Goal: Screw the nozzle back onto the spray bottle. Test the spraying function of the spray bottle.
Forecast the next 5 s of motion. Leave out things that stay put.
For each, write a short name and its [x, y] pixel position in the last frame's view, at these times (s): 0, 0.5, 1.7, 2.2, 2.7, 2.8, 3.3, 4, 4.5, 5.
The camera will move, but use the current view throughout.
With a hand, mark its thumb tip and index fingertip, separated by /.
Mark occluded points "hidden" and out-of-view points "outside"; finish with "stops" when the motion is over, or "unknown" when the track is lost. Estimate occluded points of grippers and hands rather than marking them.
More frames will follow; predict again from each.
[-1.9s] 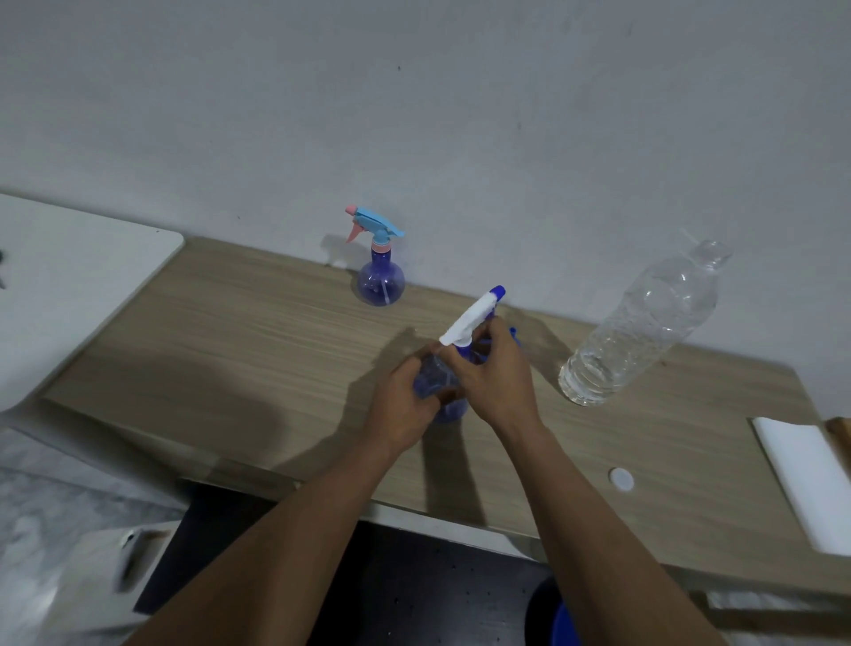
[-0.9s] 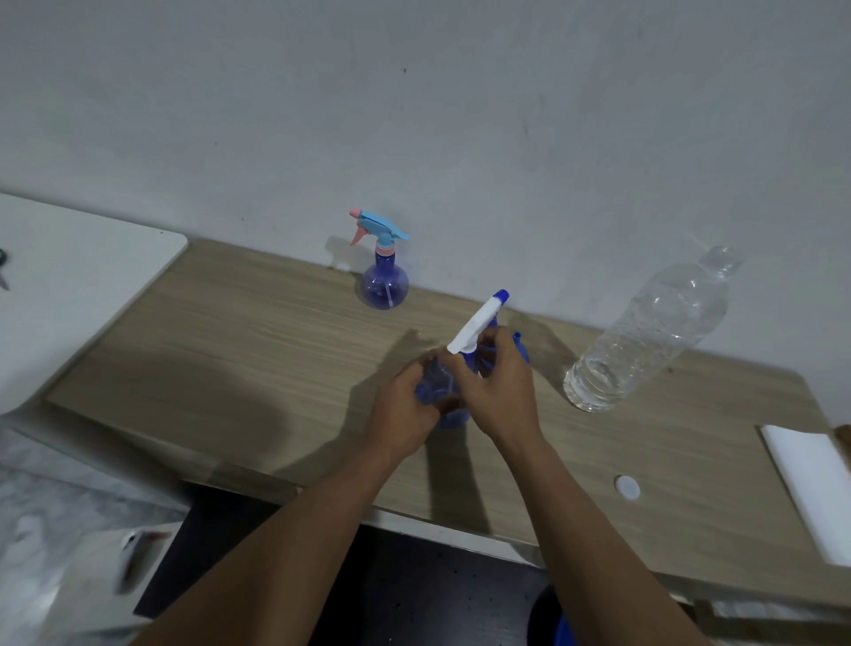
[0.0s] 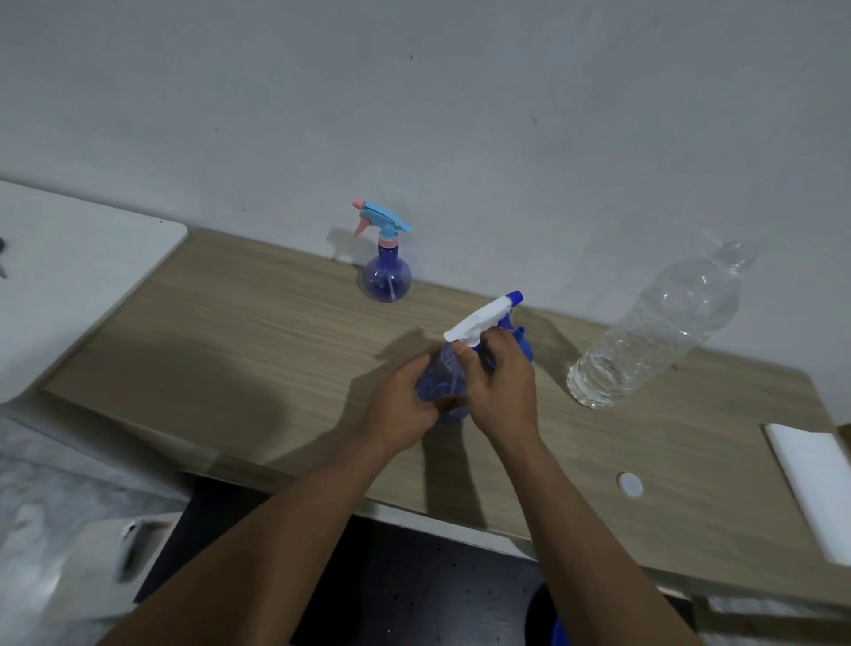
blue spray bottle with white trigger head: [448, 373] [448, 375] [473, 575] [489, 595] [503, 599] [507, 611] [518, 570] [314, 297] [298, 245] [300, 234]
left hand: [462, 397]/[451, 348] [452, 396]/[443, 357] [287, 418]/[256, 381] [281, 425]/[249, 382] [281, 432]/[250, 387] [284, 434]/[252, 388] [293, 438]/[256, 391] [300, 333]/[297, 300] [281, 255]/[280, 232] [272, 252]/[271, 231]
right hand: [460, 347]/[466, 354] [460, 348]/[478, 340] [373, 458]/[390, 476] [382, 471]/[402, 502] [399, 477]/[423, 507] [401, 485]/[431, 521] [437, 474]/[452, 459] [303, 244]/[290, 226] [288, 185]/[280, 175] [318, 179]/[312, 151]

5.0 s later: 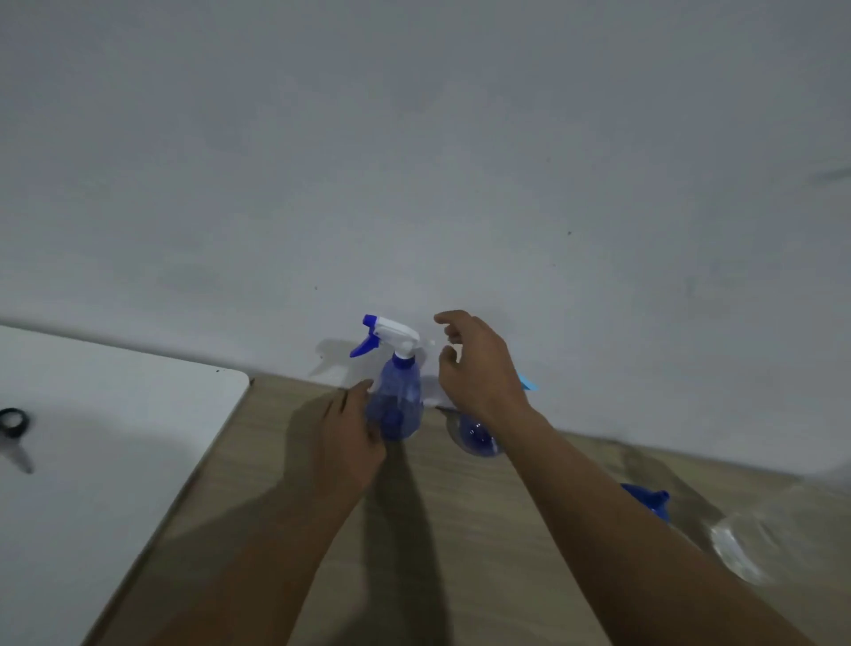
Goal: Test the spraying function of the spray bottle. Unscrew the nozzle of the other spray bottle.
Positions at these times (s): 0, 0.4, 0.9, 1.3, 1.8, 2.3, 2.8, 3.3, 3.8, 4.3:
small round purple bottle: [479, 434] [491, 432] [590, 534] outside outside outside [649, 637] [654, 638] [649, 619] [634, 604]
light blue and pink spray nozzle: [525, 386] [503, 382] [632, 485] [782, 645] outside [768, 641] [754, 636] [771, 642] outside outside
left hand: [379, 422]/[374, 396] [484, 453]/[468, 416] [634, 584]/[616, 520] outside outside outside/[694, 639] outside/[696, 641] outside/[702, 629] outside/[675, 611] outside/[683, 630]
right hand: [449, 348]/[438, 316] [510, 397]/[506, 379] [629, 501]/[625, 487] outside/[754, 622] outside outside/[742, 631] [715, 639]/[725, 622] outside/[744, 589] [802, 598]/[818, 539] outside

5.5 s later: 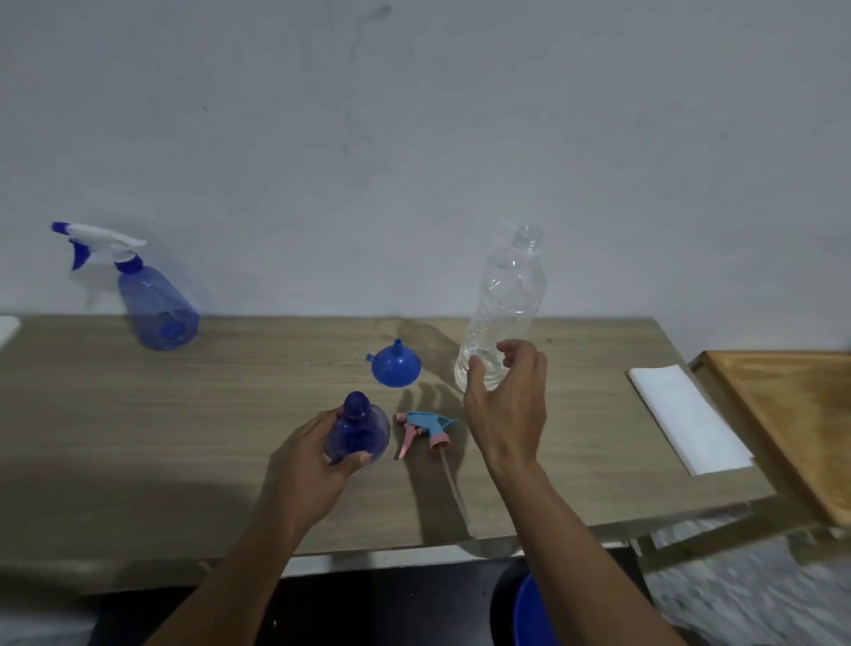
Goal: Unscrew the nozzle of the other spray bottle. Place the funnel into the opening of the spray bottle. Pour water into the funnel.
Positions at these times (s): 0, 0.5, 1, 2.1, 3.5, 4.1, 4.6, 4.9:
small round purple bottle: [358, 432] [356, 430] [357, 430] [350, 439] [359, 441] [359, 445] [357, 453] [354, 456]
blue plastic funnel: [395, 365] [388, 364] [384, 349] [343, 384] [350, 386] [349, 387] stops
large clear plastic water bottle: [503, 310] [503, 310] [503, 310] [503, 310] [494, 310] [514, 324] [556, 382] [550, 381]
left hand: [372, 457]/[358, 410] [372, 455]/[358, 411] [364, 459]/[352, 415] [360, 457]/[352, 417] [379, 413]/[311, 350] [382, 406]/[353, 359] [379, 405]/[350, 369] [380, 404]/[351, 366]
right hand: [480, 358]/[501, 348] [398, 366]/[397, 326] [377, 365]/[379, 316] [339, 428]/[365, 365] [480, 302]/[543, 251] [474, 300]/[444, 198] [479, 372]/[402, 310] [470, 374]/[387, 316]

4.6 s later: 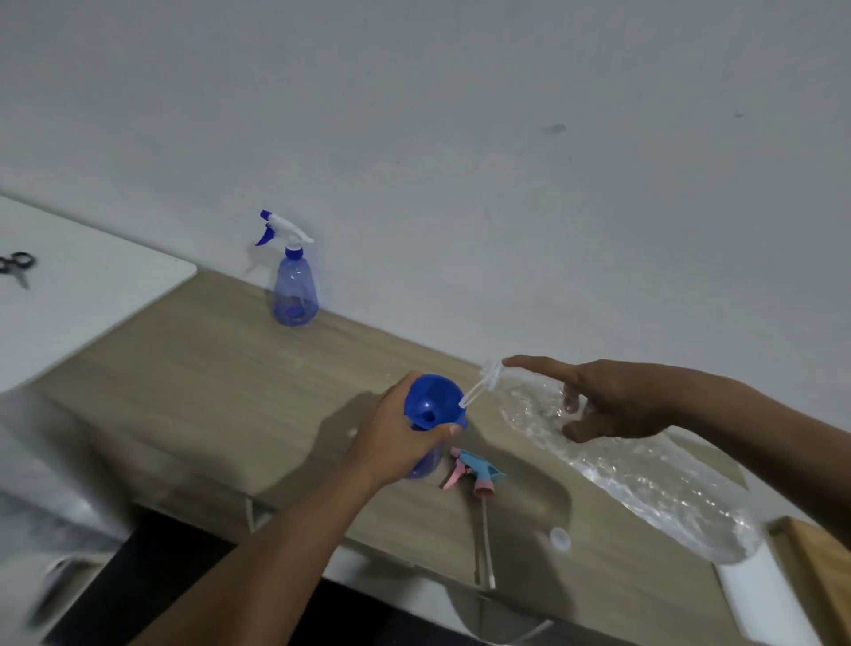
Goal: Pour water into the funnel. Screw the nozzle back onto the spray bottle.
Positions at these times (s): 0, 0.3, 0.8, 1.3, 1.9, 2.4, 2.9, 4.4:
small round purple bottle: [425, 459] [423, 461] [420, 463] [420, 464] [421, 462] [425, 459] [429, 457] [418, 444]
blue plastic funnel: [435, 404] [434, 403] [431, 403] [431, 403] [432, 402] [436, 402] [437, 402] [468, 393]
large clear plastic water bottle: [625, 462] [620, 458] [619, 458] [623, 456] [592, 462] [569, 401] [584, 381] [584, 381]
left hand: [457, 426]/[442, 388] [458, 425]/[444, 385] [457, 427]/[441, 388] [458, 426]/[441, 389] [456, 427]/[441, 384] [457, 429]/[441, 386] [464, 431]/[437, 373] [426, 457]/[420, 431]
right hand: [554, 428]/[506, 353] [546, 427]/[494, 354] [544, 427]/[488, 355] [547, 426]/[486, 361] [529, 433]/[485, 354] [558, 394]/[606, 327] [574, 387]/[659, 352] [453, 408]/[479, 387]

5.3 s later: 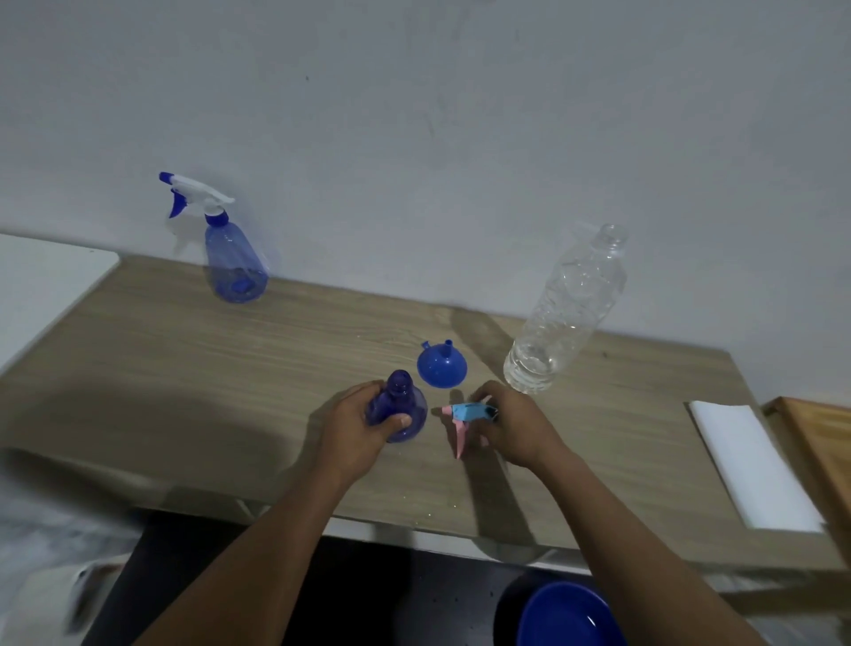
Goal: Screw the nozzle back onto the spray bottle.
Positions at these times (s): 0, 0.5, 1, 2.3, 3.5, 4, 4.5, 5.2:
light blue and pink spray nozzle: [469, 414] [451, 261] [399, 343] [403, 357] [402, 356] [400, 355] [408, 354] [408, 359]
right hand: [473, 424]/[474, 400] [445, 275]/[460, 250] [399, 358]/[403, 337] [396, 383]/[402, 378] [391, 389]/[404, 377] [395, 381]/[393, 377] [396, 381]/[398, 373] [391, 382]/[395, 381]

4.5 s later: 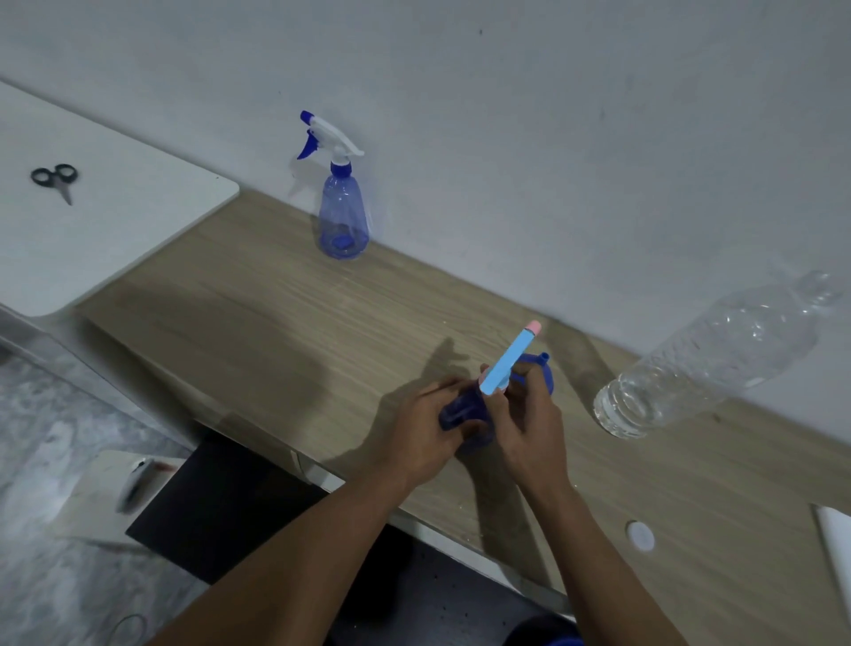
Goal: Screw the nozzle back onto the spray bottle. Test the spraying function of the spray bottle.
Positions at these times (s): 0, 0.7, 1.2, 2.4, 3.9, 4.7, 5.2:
small round purple bottle: [467, 417] [464, 415] [465, 415] [463, 416] [465, 412] [414, 499] [384, 538]
light blue and pink spray nozzle: [509, 360] [508, 365] [508, 361] [509, 364] [510, 366] [397, 366] [356, 388]
left hand: [485, 423]/[478, 381] [483, 422]/[479, 381] [480, 421]/[478, 380] [481, 419]/[479, 382] [476, 423]/[480, 383] [283, 349]/[255, 314] [247, 360]/[226, 321]
right hand: [490, 385]/[494, 377] [483, 384]/[488, 385] [481, 388]/[490, 384] [481, 387]/[496, 378] [488, 386]/[494, 379] [367, 379]/[372, 400] [331, 407]/[336, 431]

